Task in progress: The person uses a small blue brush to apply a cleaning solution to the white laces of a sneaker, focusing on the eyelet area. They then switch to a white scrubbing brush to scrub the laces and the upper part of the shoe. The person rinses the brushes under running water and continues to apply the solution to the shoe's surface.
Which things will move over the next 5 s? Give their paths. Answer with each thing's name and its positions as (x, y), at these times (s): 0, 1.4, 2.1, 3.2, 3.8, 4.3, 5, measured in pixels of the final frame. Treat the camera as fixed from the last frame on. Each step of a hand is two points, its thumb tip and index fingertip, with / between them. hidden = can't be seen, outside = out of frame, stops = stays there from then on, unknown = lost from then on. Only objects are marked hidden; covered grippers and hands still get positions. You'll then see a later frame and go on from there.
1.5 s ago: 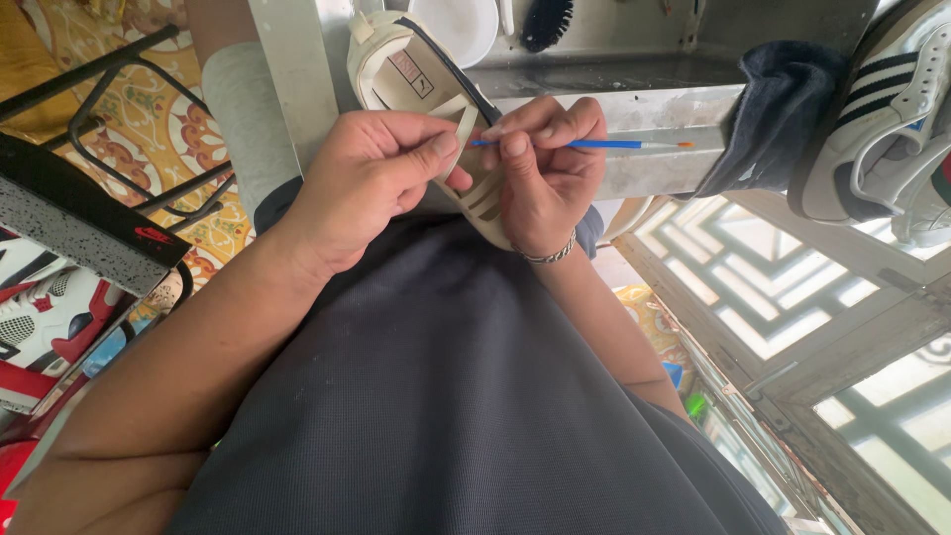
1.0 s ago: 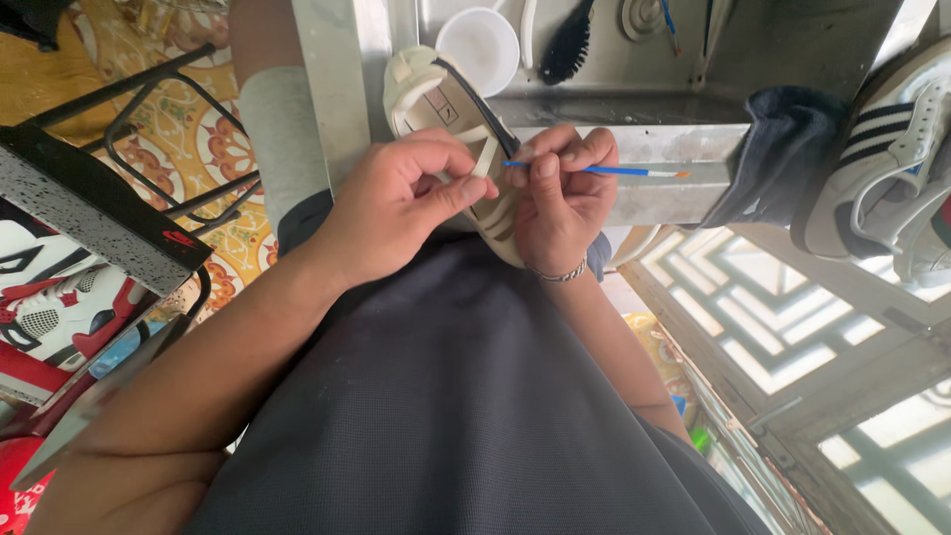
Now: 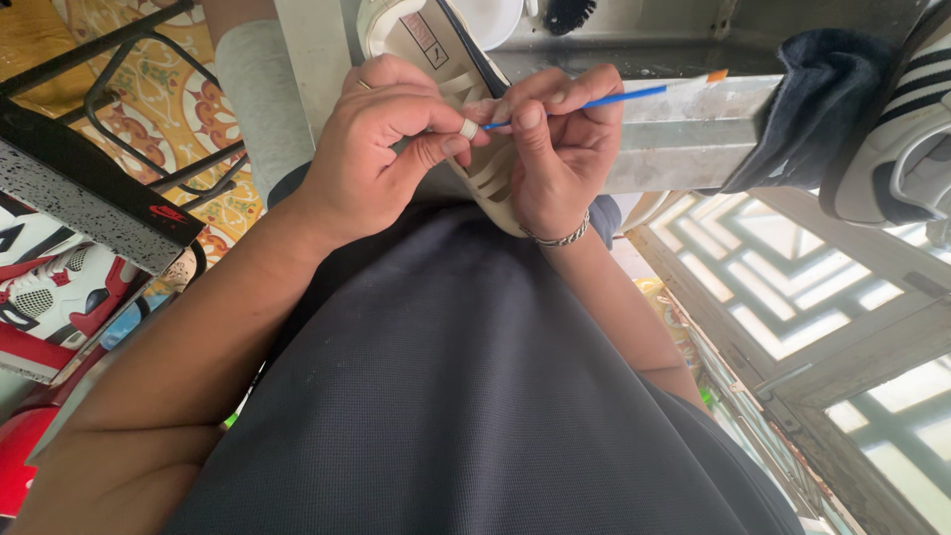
right hand: (524, 105)/(557, 102) (504, 116)/(541, 114) (503, 114)/(541, 112) (498, 112)/(534, 113) stops

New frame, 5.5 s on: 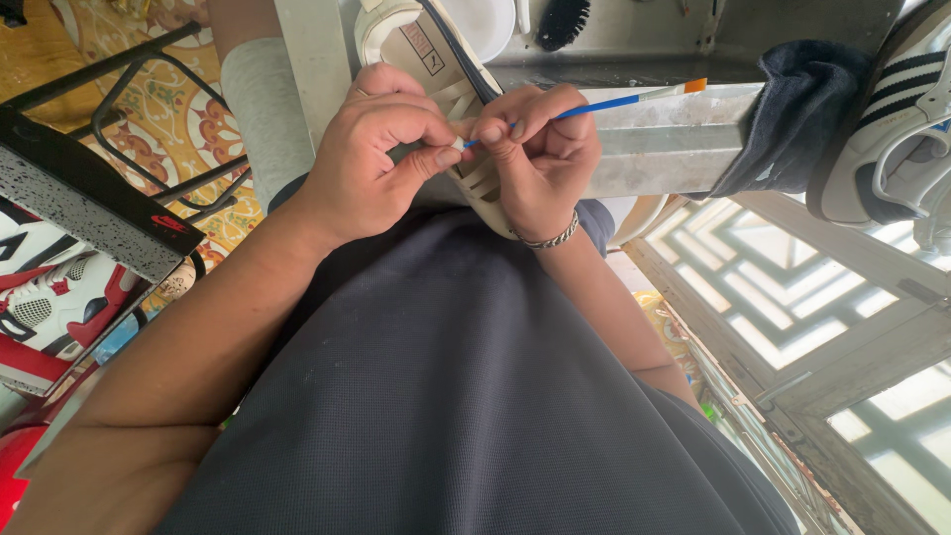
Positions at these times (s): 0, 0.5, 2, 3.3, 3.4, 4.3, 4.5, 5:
cream shoe with navy stripe: (455, 104) (456, 104) (454, 103) (470, 117) (471, 121) (464, 140) stops
small blue paintbrush: (587, 108) (588, 113) (585, 113) (626, 122) (623, 119) (615, 115) (612, 107) (594, 117)
left hand: (463, 154)/(454, 153) (463, 153)/(449, 153) (462, 152)/(446, 150) (484, 130)/(464, 136) (469, 144)/(455, 153) (451, 169)/(481, 153) (447, 169)/(479, 146) (446, 170)/(480, 144)
right hand: (488, 126)/(525, 128) (486, 126)/(524, 129) (487, 125)/(522, 130) (552, 106)/(576, 119) (549, 106)/(573, 118) (524, 110)/(555, 119) (519, 108)/(549, 115) (499, 114)/(532, 125)

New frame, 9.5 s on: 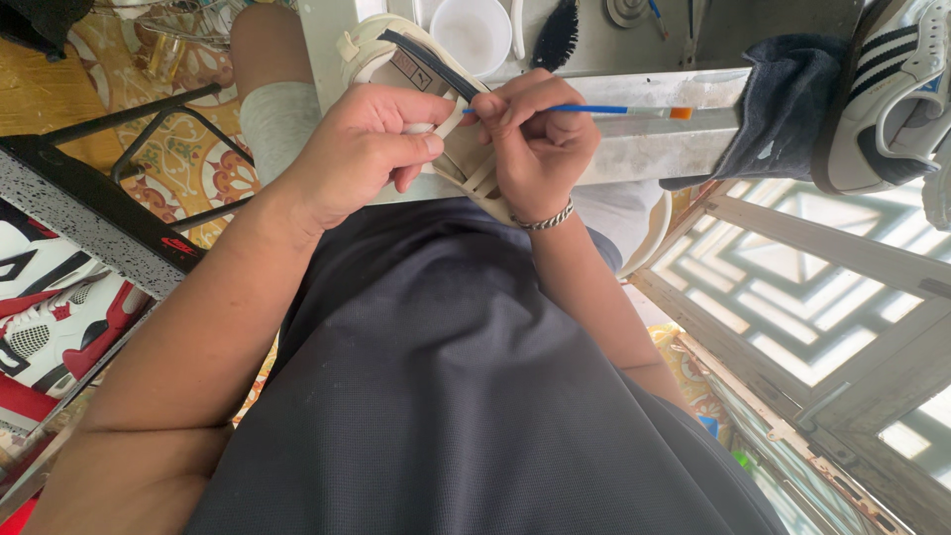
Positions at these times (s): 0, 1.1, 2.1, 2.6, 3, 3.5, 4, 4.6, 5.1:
small blue paintbrush: (580, 108) (574, 123) (582, 122) (580, 129) stops
left hand: (440, 141)/(471, 123) (441, 140)/(470, 120) (448, 121)/(470, 129) (447, 128)/(471, 127) (447, 127)/(459, 150) (448, 127)/(460, 144) (444, 126)/(465, 132) stops
right hand: (485, 102)/(512, 117) (482, 102)/(506, 126) (492, 107)/(531, 113) (481, 107)/(518, 123) stops

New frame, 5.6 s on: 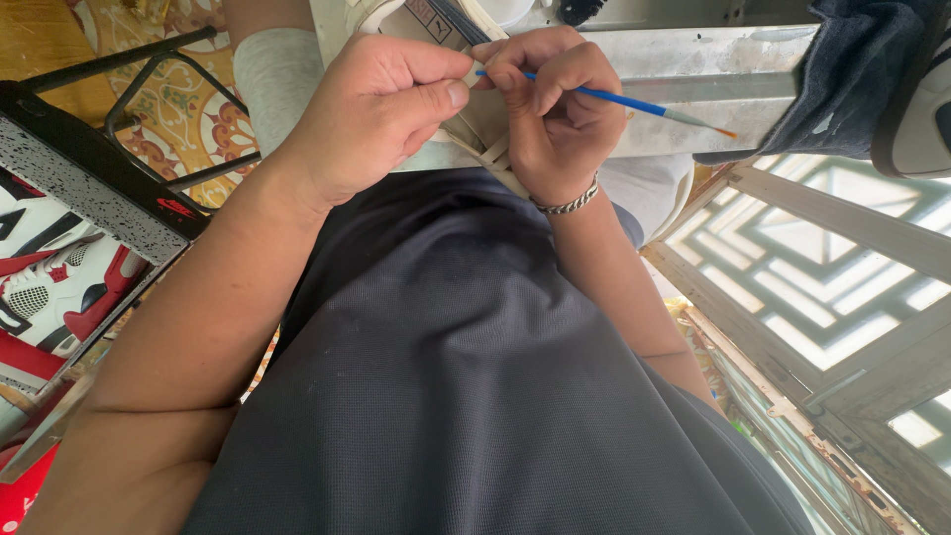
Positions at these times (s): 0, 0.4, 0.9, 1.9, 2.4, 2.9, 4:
small blue paintbrush: (611, 98) (612, 99) (614, 101) (600, 105) (593, 111) (590, 111) (608, 101)

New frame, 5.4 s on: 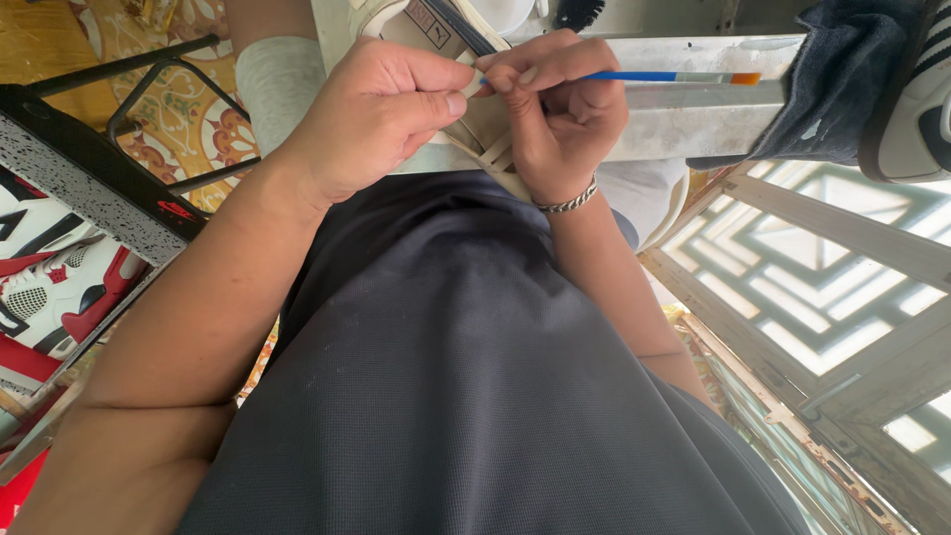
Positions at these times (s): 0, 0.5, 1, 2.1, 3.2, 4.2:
cream shoe with navy stripe: (470, 80) (469, 81) (472, 78) (461, 70) (438, 65) (432, 44)
small blue paintbrush: (621, 76) (614, 88) (619, 82) (600, 78) outside hidden
white scrubbing brush: hidden hidden hidden hidden outside (631, 7)
left hand: (464, 98)/(447, 132) (464, 102)/(466, 124) (462, 103)/(486, 104) (453, 94)/(474, 101) (433, 82)/(459, 109) (452, 70)/(458, 111)
right hand: (501, 72)/(535, 76) (496, 74)/(529, 84) (499, 70)/(534, 82) (498, 74)/(525, 83) outside (540, 13)/outside

